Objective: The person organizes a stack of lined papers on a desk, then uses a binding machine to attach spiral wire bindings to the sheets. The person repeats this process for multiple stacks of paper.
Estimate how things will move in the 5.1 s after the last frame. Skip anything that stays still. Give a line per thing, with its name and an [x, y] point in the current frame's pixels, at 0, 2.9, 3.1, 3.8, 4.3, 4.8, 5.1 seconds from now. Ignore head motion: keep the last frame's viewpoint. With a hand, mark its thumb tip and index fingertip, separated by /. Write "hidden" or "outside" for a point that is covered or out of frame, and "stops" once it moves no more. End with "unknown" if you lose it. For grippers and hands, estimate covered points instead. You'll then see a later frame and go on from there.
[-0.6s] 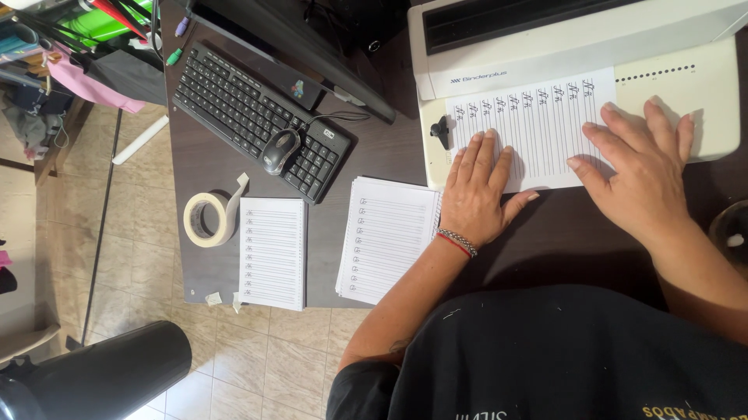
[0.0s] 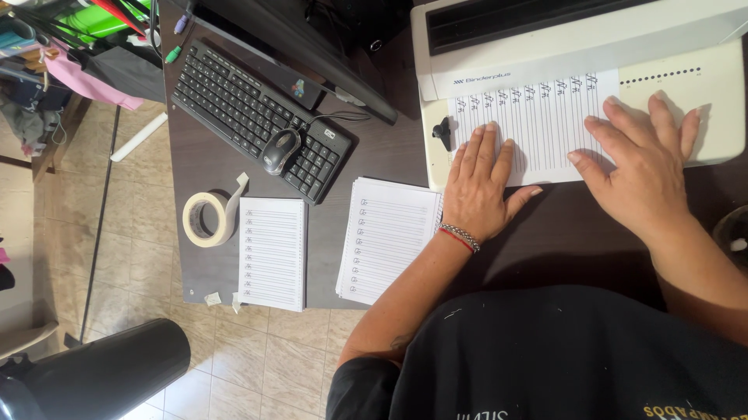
lined practice sheets with Ññ letters: [535, 126] [535, 125] [539, 121] [515, 230] [268, 243] [247, 259] [247, 259]
lined practice sheet with Oo letters: [390, 241] [390, 241] [390, 241] [390, 241] [390, 241] [390, 241] [382, 254]
left hand: [540, 190]/[508, 141] [535, 159]/[511, 114] [537, 159]/[512, 107] [467, 237]/[483, 217] [246, 265]/[228, 250] [354, 319]/[345, 284] [332, 287]/[337, 275]

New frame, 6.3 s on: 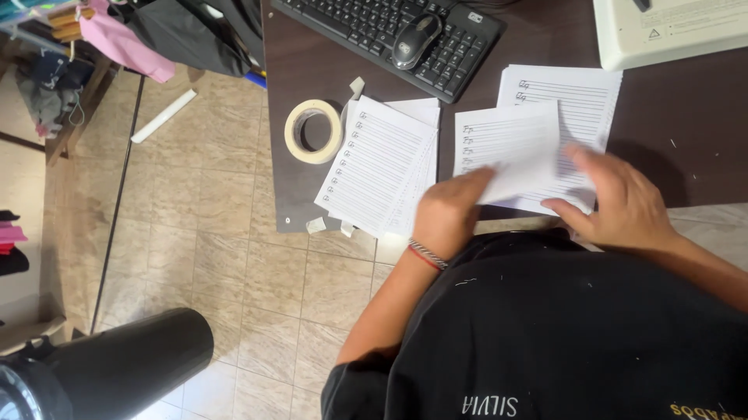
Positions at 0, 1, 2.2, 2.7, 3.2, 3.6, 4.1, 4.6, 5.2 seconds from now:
lined practice sheets with Pp letters: [508, 152] [539, 132] [516, 123] [520, 138] [520, 142] [525, 142] [526, 147] [511, 149] [504, 119]
left hand: [469, 199]/[495, 174] [478, 187]/[503, 162] [473, 196]/[502, 164] [484, 198]/[508, 173] [499, 198]/[516, 179] [502, 198]/[516, 180] [498, 203]/[518, 182] [476, 203]/[497, 181] [473, 188]/[494, 174]
right hand: [548, 206]/[556, 163] [571, 211]/[562, 214] [600, 209]/[579, 211] [596, 213]/[579, 206] unknown

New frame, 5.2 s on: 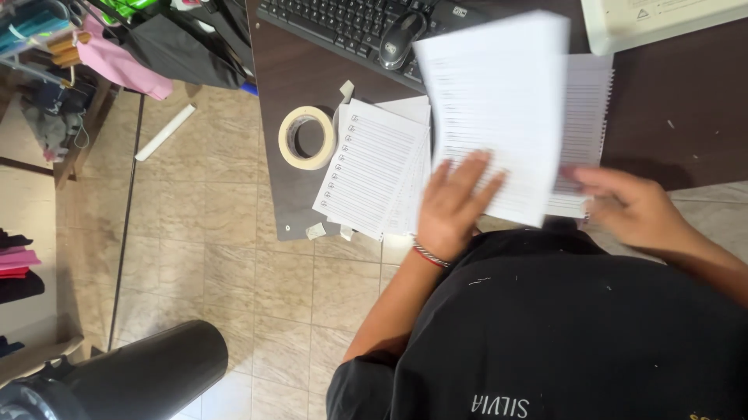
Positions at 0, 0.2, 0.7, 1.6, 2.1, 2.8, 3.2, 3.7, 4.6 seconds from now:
lined practice sheets with Pp letters: [493, 117] [561, 140] [634, 93] outside outside outside outside outside outside
left hand: [470, 187]/[489, 171] [514, 199]/[544, 186] [541, 176]/[512, 159] outside outside outside outside outside outside
right hand: [579, 211]/[564, 173] [593, 167]/[567, 143] [659, 130]/[653, 93] outside outside outside outside outside outside

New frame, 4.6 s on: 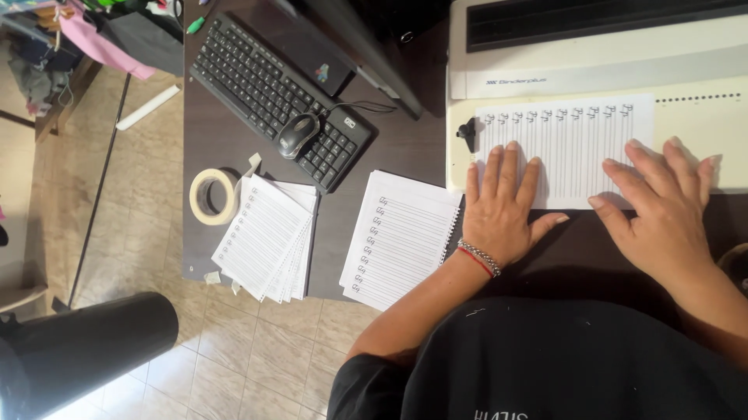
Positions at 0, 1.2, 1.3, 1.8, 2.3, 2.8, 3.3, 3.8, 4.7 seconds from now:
lined practice sheets with Pp letters: [563, 153] [567, 139] [567, 139] [567, 133] stops
left hand: [567, 217]/[533, 158] [567, 198]/[534, 139] [568, 197]/[534, 138] [571, 195]/[537, 134] [572, 192]/[538, 132] stops
right hand: [594, 201]/[607, 171] [594, 178]/[611, 147] [594, 177]/[611, 147] [595, 173]/[613, 141] [593, 171]/[613, 139] stops

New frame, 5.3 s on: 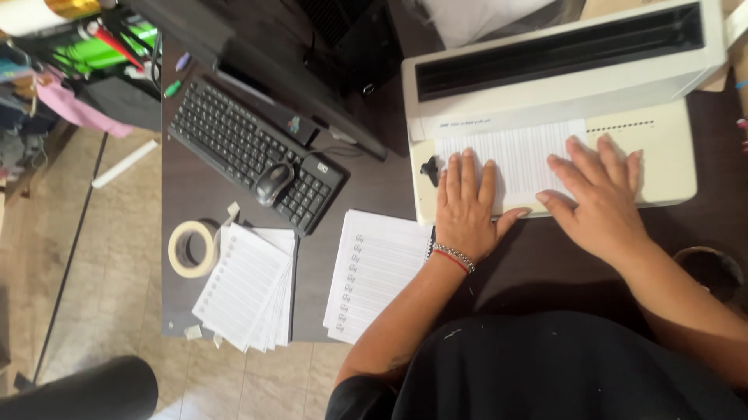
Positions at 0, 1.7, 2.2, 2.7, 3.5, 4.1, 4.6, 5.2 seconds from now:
lined practice sheets with Pp letters: [512, 167] [512, 160] [518, 187] [477, 265] [251, 290] [238, 297] [232, 305] hidden
lined practice sheet with Qq letters: [379, 280] [379, 280] [379, 280] [379, 280] [379, 280] [379, 280] [372, 303] [231, 292]
left hand: [527, 214]/[490, 162] [523, 214]/[484, 161] [493, 219]/[493, 188] [438, 299]/[445, 276] [224, 310]/[200, 289] [241, 322]/[217, 303] [336, 334]/[344, 321] [241, 326]/[184, 338]

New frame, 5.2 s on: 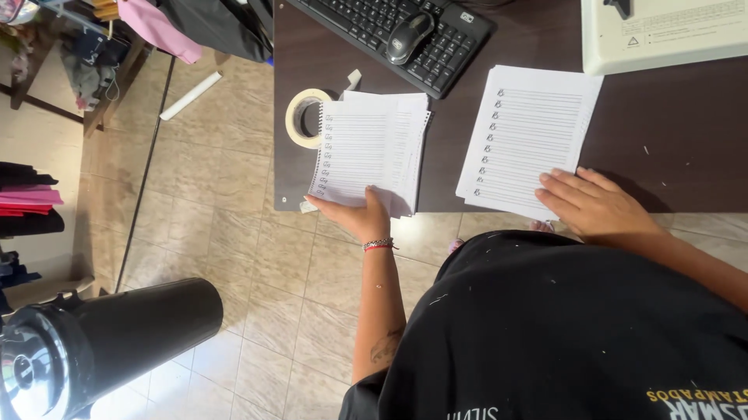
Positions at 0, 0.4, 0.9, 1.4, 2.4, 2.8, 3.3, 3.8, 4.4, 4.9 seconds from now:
lined practice sheets with Ss letters: [528, 142] [531, 149] [482, 126] [486, 137] [498, 150] [470, 134] [406, 127] [312, 139] [279, 152] [279, 157]
left hand: [367, 190]/[309, 199] [440, 187]/[419, 165] [443, 177]/[448, 166] [451, 186]/[457, 180] [486, 215]/[486, 201] [429, 192]/[435, 181] [376, 192]/[368, 186] [306, 210]/[295, 202] [277, 222]/[265, 217] [274, 224]/[264, 219]
right hand: [562, 219]/[542, 188] [561, 224]/[548, 202] [536, 244]/[533, 197] [515, 199]/[535, 165] [536, 182]/[537, 183] [517, 224]/[512, 204] [524, 230]/[510, 219] [530, 219]/[520, 218] [531, 228]/[526, 217] [541, 237]/[535, 215]

